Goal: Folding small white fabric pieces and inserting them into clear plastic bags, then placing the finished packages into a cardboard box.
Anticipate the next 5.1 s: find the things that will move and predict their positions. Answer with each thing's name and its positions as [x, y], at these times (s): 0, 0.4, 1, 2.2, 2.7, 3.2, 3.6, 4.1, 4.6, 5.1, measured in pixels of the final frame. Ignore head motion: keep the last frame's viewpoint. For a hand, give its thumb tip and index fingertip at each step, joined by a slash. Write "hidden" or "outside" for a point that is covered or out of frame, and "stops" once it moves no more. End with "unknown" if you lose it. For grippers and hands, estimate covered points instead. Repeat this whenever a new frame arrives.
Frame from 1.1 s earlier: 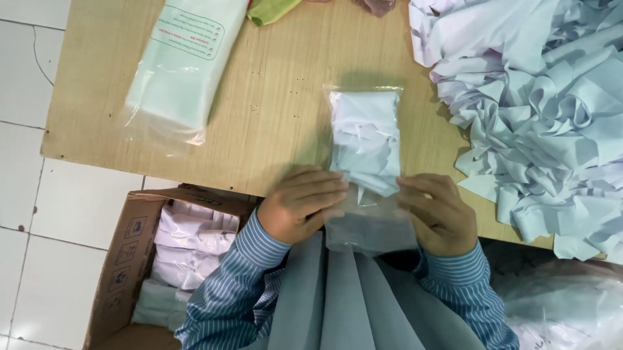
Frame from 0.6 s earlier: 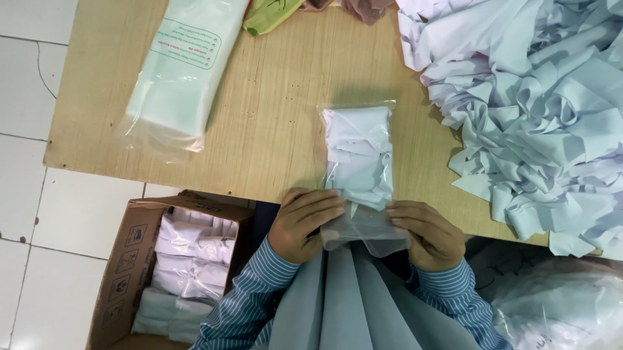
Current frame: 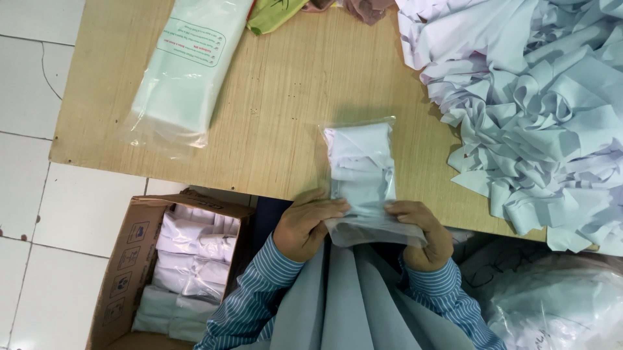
clear plastic bag of folded white fabric: [361, 177] [362, 179] [356, 190] [351, 189] [330, 235] [243, 239] [202, 246] [192, 246] [197, 240] [198, 237]
left hand: [328, 218]/[343, 214] [329, 209]/[335, 203] [327, 201]/[329, 203] [352, 242]/[340, 198] [316, 246]/[310, 227] [224, 243]/[232, 235] [192, 245]/[204, 249] [179, 245]/[191, 249] [188, 242]/[199, 248] [190, 241]/[204, 247]
right hand: [411, 230]/[400, 214] [411, 209]/[400, 207] [403, 203]/[393, 199] [365, 228]/[362, 200] [364, 237]/[360, 207] [262, 211]/[259, 210] [191, 226]/[193, 226] [181, 222]/[185, 224] stops

